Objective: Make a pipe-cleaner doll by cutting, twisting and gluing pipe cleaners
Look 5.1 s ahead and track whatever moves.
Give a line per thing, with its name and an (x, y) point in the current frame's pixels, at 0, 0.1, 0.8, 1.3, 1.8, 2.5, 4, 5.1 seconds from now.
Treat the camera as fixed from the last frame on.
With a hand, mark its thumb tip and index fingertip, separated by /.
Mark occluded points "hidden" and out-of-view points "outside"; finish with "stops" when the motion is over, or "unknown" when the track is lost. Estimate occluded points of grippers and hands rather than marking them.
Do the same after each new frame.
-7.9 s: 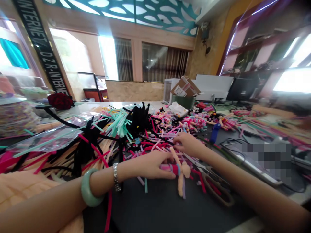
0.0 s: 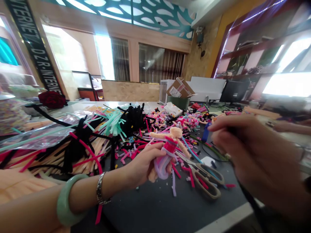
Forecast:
pipe-cleaner doll: (170, 148) (169, 147) (165, 147) (160, 142) (162, 151) (167, 155) (168, 153) (159, 148)
long black pipe cleaner: (252, 202) (230, 199) (221, 197) hidden hidden hidden hidden hidden
left hand: (166, 152)/(174, 153) (167, 152)/(173, 152) (165, 149)/(170, 149) (158, 143)/(164, 147) (150, 135)/(169, 149) (161, 147)/(173, 154) (169, 156)/(174, 150) (165, 151)/(165, 144)
right hand: (220, 133)/(211, 129) (187, 142)/(187, 132) (174, 141)/(171, 142) (176, 152)/(174, 152) (172, 145)/(172, 148) (176, 145)/(173, 147) (176, 150)/(169, 147) unknown

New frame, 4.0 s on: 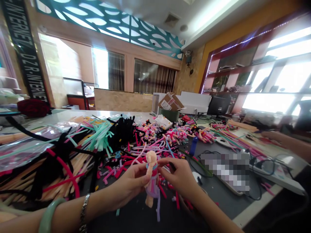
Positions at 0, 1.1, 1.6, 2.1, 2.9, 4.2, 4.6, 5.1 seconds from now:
pipe-cleaner doll: (153, 172) (145, 166) (147, 169) (146, 164) (148, 168) stops
blue hot glue gun: (194, 146) hidden (194, 144) (195, 146) (197, 155) (193, 168) stops
long black pipe cleaner: hidden hidden (204, 178) (205, 184) (210, 204) (204, 221) stops
left hand: (153, 176)/(159, 168) (149, 169)/(151, 161) (150, 176)/(154, 165) (149, 166)/(151, 165) (152, 178)/(150, 161) (151, 177)/(148, 166) stops

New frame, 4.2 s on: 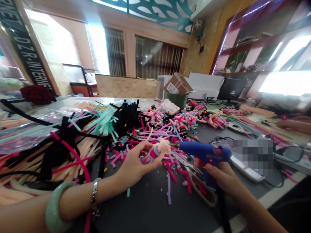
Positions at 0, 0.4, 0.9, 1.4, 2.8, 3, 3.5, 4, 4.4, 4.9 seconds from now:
blue hot glue gun: (207, 153) (207, 153) (208, 152) (208, 152) (209, 153) (209, 153) (209, 152) (214, 149) (226, 144) (213, 152)
long black pipe cleaner: (223, 208) (223, 209) (223, 209) (223, 209) (224, 210) (224, 210) (225, 210) (222, 201) (222, 200) (223, 204)
right hand: (202, 164)/(196, 164) (201, 163)/(196, 165) (201, 162)/(197, 165) (203, 163)/(200, 168) (206, 164)/(198, 167) (206, 163)/(197, 164) (205, 163)/(195, 163) (208, 156)/(200, 156) (216, 150)/(207, 149) (209, 164)/(196, 163)

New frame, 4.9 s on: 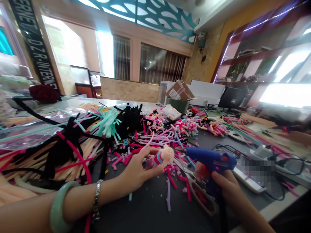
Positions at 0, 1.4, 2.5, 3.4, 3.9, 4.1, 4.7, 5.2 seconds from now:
blue hot glue gun: (214, 161) (208, 168) (207, 170) (205, 170) (206, 169) (206, 169) (208, 168) (209, 168)
left hand: (164, 170)/(162, 154) (156, 161)/(161, 148) (152, 155)/(161, 147) (154, 157)/(161, 145) (156, 160)/(162, 144) (156, 161)/(163, 145) (157, 162)/(164, 146) (156, 162)/(165, 149)
right hand: (210, 171)/(197, 170) (211, 183)/(198, 186) (210, 185)/(196, 187) (208, 186)/(195, 186) (209, 185)/(196, 186) (208, 184)/(196, 187) (212, 182)/(199, 187) (212, 183)/(201, 189)

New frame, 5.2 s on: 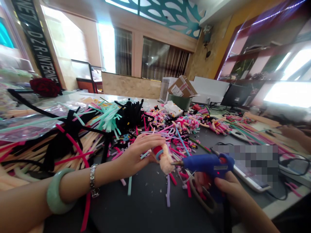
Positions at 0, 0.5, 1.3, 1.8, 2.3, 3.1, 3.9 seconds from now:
right hand: (214, 181)/(202, 185) (214, 178)/(207, 183) (216, 179)/(208, 186) (215, 179)/(208, 187) (215, 179)/(211, 188) stops

